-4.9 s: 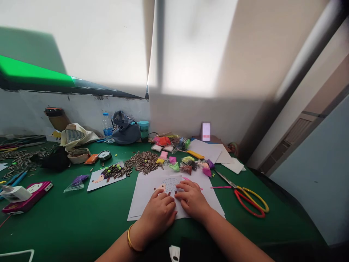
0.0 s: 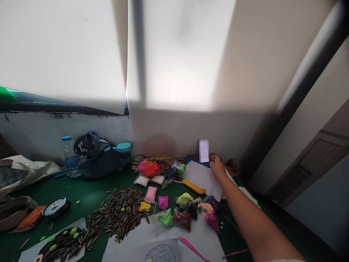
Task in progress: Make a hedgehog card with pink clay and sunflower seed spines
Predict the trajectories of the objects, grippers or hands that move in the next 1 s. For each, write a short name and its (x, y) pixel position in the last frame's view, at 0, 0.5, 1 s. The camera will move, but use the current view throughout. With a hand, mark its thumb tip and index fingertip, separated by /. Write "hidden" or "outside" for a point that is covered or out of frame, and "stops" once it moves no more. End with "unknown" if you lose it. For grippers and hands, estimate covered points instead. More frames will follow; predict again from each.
right hand: (212, 163)/(212, 157) (194, 186)/(192, 182) outside

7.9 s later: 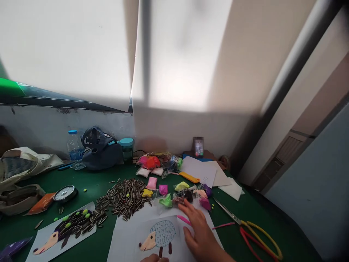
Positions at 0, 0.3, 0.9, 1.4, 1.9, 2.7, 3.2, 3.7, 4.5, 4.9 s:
right hand: (189, 225)/(180, 205) (186, 232)/(176, 217) (186, 235)/(176, 222) (187, 251)/(177, 237) (181, 248)/(181, 252) (182, 249)/(180, 253) (182, 249)/(180, 252) outside outside outside

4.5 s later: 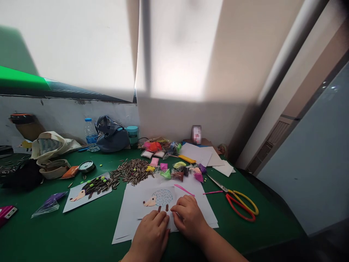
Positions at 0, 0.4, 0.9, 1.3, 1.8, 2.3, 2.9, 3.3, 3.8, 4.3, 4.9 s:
left hand: (165, 226)/(171, 220) (165, 227)/(171, 219) (165, 228)/(171, 221) (166, 228)/(170, 222) (162, 225)/(168, 214) (161, 225)/(165, 217) (166, 224)/(164, 209) (167, 224)/(164, 207) (164, 225)/(163, 206) (163, 225)/(164, 206) (165, 225)/(163, 210)
right hand: (175, 212)/(171, 213) (177, 210)/(173, 210) (173, 217)/(167, 207) (174, 216)/(166, 207) (173, 216)/(165, 208) (172, 217)/(165, 207) stops

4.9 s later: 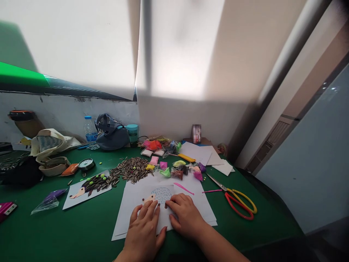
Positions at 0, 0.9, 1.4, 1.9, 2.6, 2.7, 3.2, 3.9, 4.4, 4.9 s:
left hand: (165, 223)/(162, 208) (163, 224)/(166, 213) (163, 224)/(165, 213) (163, 225)/(166, 213) (165, 225)/(167, 211) (166, 225)/(167, 211) (166, 226)/(168, 211) (164, 222)/(167, 208) (147, 185)/(150, 183) (147, 189)/(150, 190)
right hand: (172, 217)/(165, 206) (171, 216)/(164, 208) (171, 216)/(164, 209) (172, 216)/(164, 207) (171, 217)/(164, 203) (171, 217)/(164, 203) (172, 217)/(164, 206) (175, 212)/(167, 203) (185, 186)/(184, 189) (185, 186)/(182, 188)

